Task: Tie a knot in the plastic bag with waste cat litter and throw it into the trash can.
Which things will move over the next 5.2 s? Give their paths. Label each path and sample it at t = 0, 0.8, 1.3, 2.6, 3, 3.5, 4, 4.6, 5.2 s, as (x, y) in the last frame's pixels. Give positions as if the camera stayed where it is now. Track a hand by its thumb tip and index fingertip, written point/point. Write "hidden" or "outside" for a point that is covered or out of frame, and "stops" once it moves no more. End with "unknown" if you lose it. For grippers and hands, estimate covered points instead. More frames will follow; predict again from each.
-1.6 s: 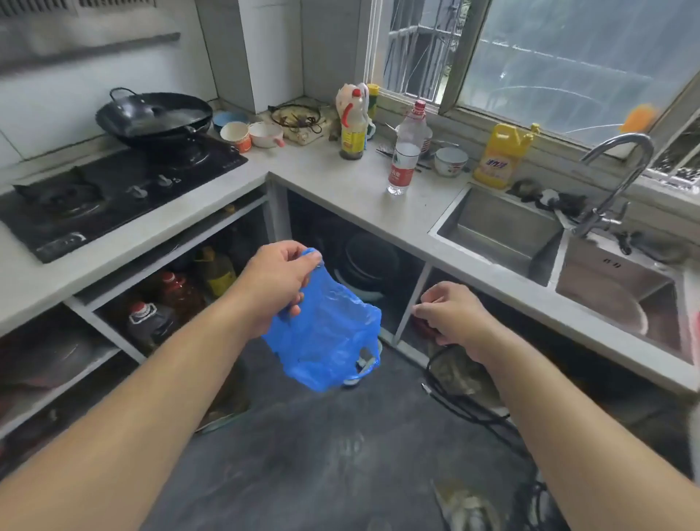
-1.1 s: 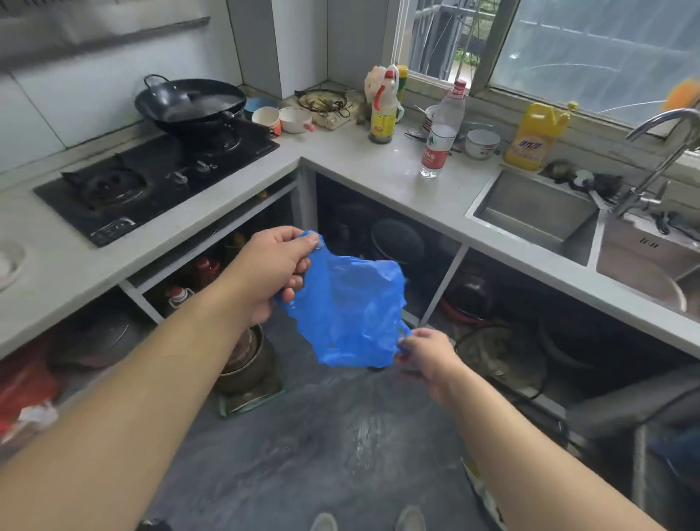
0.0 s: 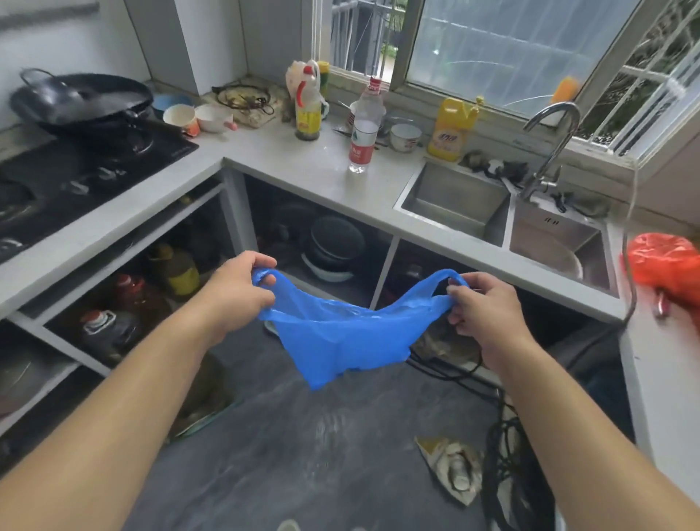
blue plastic bag: (348, 337) (381, 357) (419, 360) (430, 349) (448, 338) (463, 394) (452, 383) (397, 363) (366, 393)
left hand: (263, 299)/(275, 265) (343, 256)/(347, 255) (442, 298)/(440, 273) (472, 255)/(452, 281) (487, 258)/(481, 271) (462, 312)/(466, 300) (471, 305)/(476, 284) (331, 327)/(342, 331) (262, 353)/(272, 355)
right hand: (452, 289)/(446, 284) (496, 318)/(473, 314) (472, 268)/(474, 289) (502, 269)/(496, 273) (471, 312)/(472, 312) (499, 322)/(507, 277) (485, 306)/(465, 310) (469, 362)/(479, 381) (458, 374)/(451, 389)

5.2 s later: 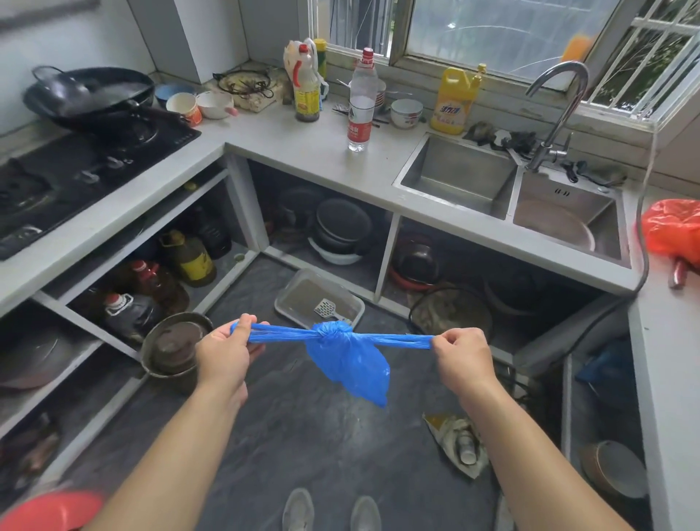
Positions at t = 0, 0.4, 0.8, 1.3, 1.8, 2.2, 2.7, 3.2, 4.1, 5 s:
blue plastic bag: (346, 355) (341, 340) (340, 347) (355, 356) (345, 345) (337, 365) (166, 450) outside outside outside
left hand: (246, 318)/(256, 319) (249, 297)/(257, 300) (344, 296)/(341, 273) (359, 316)/(352, 278) (383, 346)/(345, 284) (332, 387)/(320, 368) (226, 432)/(189, 427) (71, 525)/outside outside outside
right hand: (438, 338)/(431, 351) (429, 310)/(420, 321) (354, 292)/(348, 290) (342, 297)/(348, 299) (355, 303)/(346, 301) (357, 314)/(355, 314) (154, 385)/(190, 378) outside outside outside

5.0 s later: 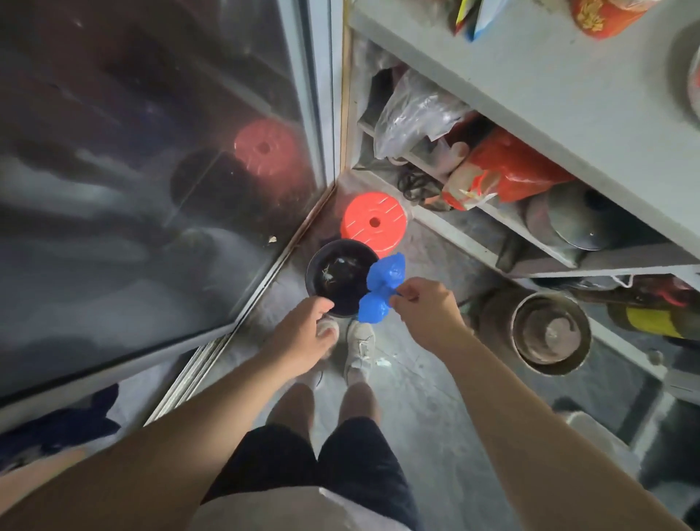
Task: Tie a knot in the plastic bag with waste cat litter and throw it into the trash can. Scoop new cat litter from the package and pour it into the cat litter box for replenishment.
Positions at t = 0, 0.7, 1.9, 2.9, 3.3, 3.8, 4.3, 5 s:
blue plastic bag: (381, 289) (338, 275) (352, 276) hidden hidden hidden hidden hidden
left hand: (333, 327)/(331, 302) (325, 314)/(321, 300) (324, 322)/(320, 312) outside outside outside outside outside
right hand: (396, 300)/(401, 307) (351, 286)/(350, 286) (371, 316)/(367, 309) outside outside outside outside outside

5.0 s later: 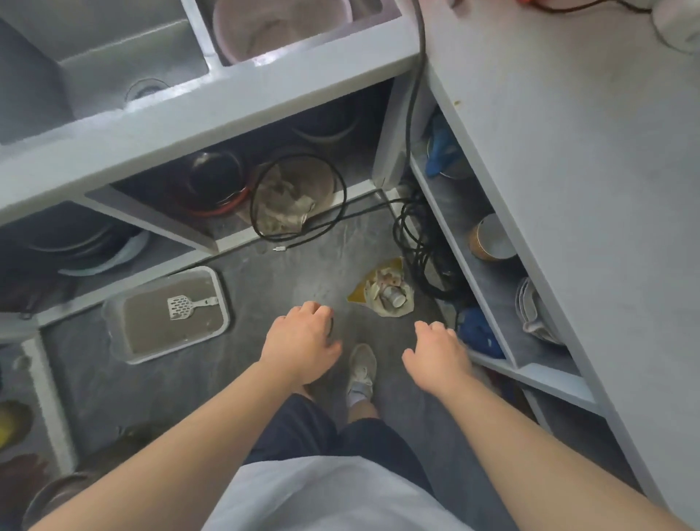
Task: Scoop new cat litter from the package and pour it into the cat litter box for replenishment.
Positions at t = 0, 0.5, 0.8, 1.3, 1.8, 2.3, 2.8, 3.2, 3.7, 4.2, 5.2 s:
white paper cup: (394, 294) (394, 294) (394, 294) (388, 293) (385, 291) (386, 292) (394, 299) (397, 298) (391, 280) (352, 257) (182, 324)
left hand: (340, 338)/(331, 315) (349, 305)/(344, 290) (366, 299)/(361, 287) (381, 291)/(371, 287) (380, 292)/(369, 289) (380, 291)/(368, 287) (380, 291)/(369, 288) (380, 291)/(369, 288) (364, 284)/(364, 272) (329, 272)/(328, 256) (170, 360)/(167, 349)
right hand: (413, 345)/(418, 330) (399, 316)/(407, 309) (396, 313)/(403, 307) (388, 299)/(394, 289) (386, 296)/(395, 289) (384, 298)/(394, 286) (391, 312)/(404, 295) (391, 310)/(406, 295) (382, 294)/(404, 274) (343, 277)/(363, 248) (188, 340)/(179, 314)

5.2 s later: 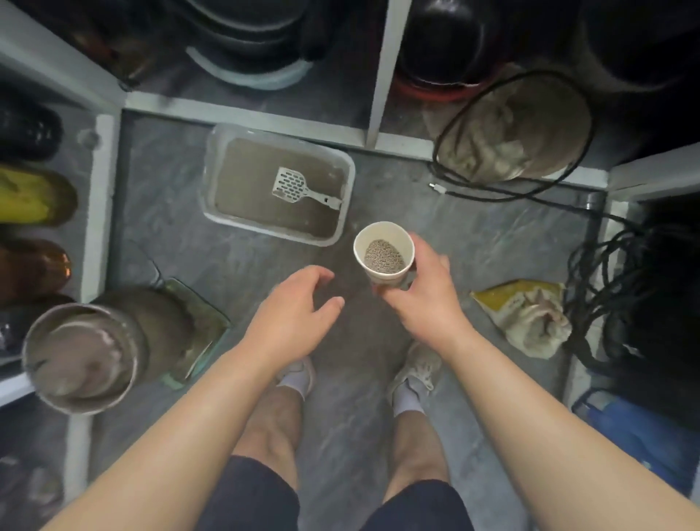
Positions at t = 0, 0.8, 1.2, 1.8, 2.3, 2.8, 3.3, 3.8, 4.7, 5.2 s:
white paper cup: (384, 255) (324, 205) (341, 199) (339, 199) (336, 201) (325, 213) (319, 229) (310, 233) stops
white slotted litter scoop: (296, 188) (296, 188) (296, 188) (292, 185) (274, 192) (263, 202) (266, 199) stops
left hand: (340, 297)/(332, 273) (291, 240)/(288, 236) (315, 198)/(317, 201) (311, 187)/(318, 198) (276, 200)/(280, 204) (265, 219)/(256, 208) (266, 220)/(254, 211) stops
right hand: (379, 284)/(387, 237) (320, 228)/(324, 195) (337, 220)/(339, 191) (333, 221)/(336, 192) (330, 223)/(333, 194) (316, 230)/(324, 204) (316, 245)/(325, 217) (307, 248)/(313, 223) (298, 243)/(308, 227) (297, 243)/(307, 223)

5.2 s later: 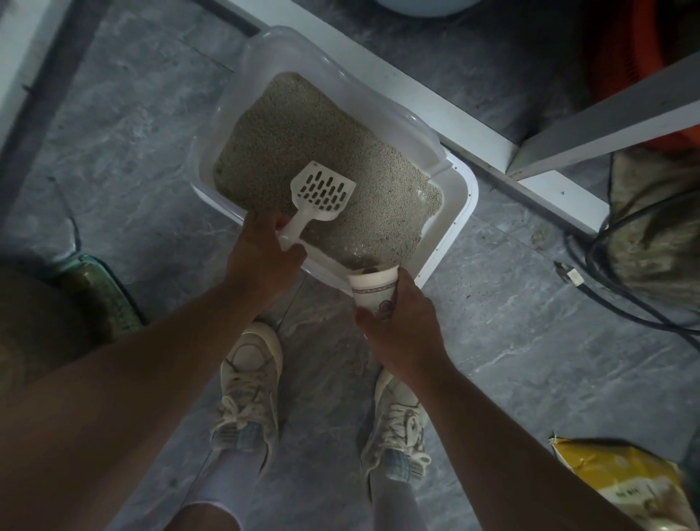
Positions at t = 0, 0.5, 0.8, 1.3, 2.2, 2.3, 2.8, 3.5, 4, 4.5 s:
white paper cup: (374, 290) (393, 283) (413, 269) (448, 243) (447, 211) (441, 215) (455, 216) (445, 219) (441, 218) (456, 221)
white slotted litter scoop: (318, 197) (318, 198) (321, 196) (322, 194) (321, 189) (322, 188) stops
right hand: (352, 310)/(379, 273) (370, 300)/(397, 271) (390, 287)/(418, 258) (425, 265)/(451, 244) (424, 234)/(450, 206) (418, 240)/(444, 210) (427, 235)/(461, 209) (424, 237)/(456, 219) (416, 237)/(450, 213) (432, 238)/(464, 216)

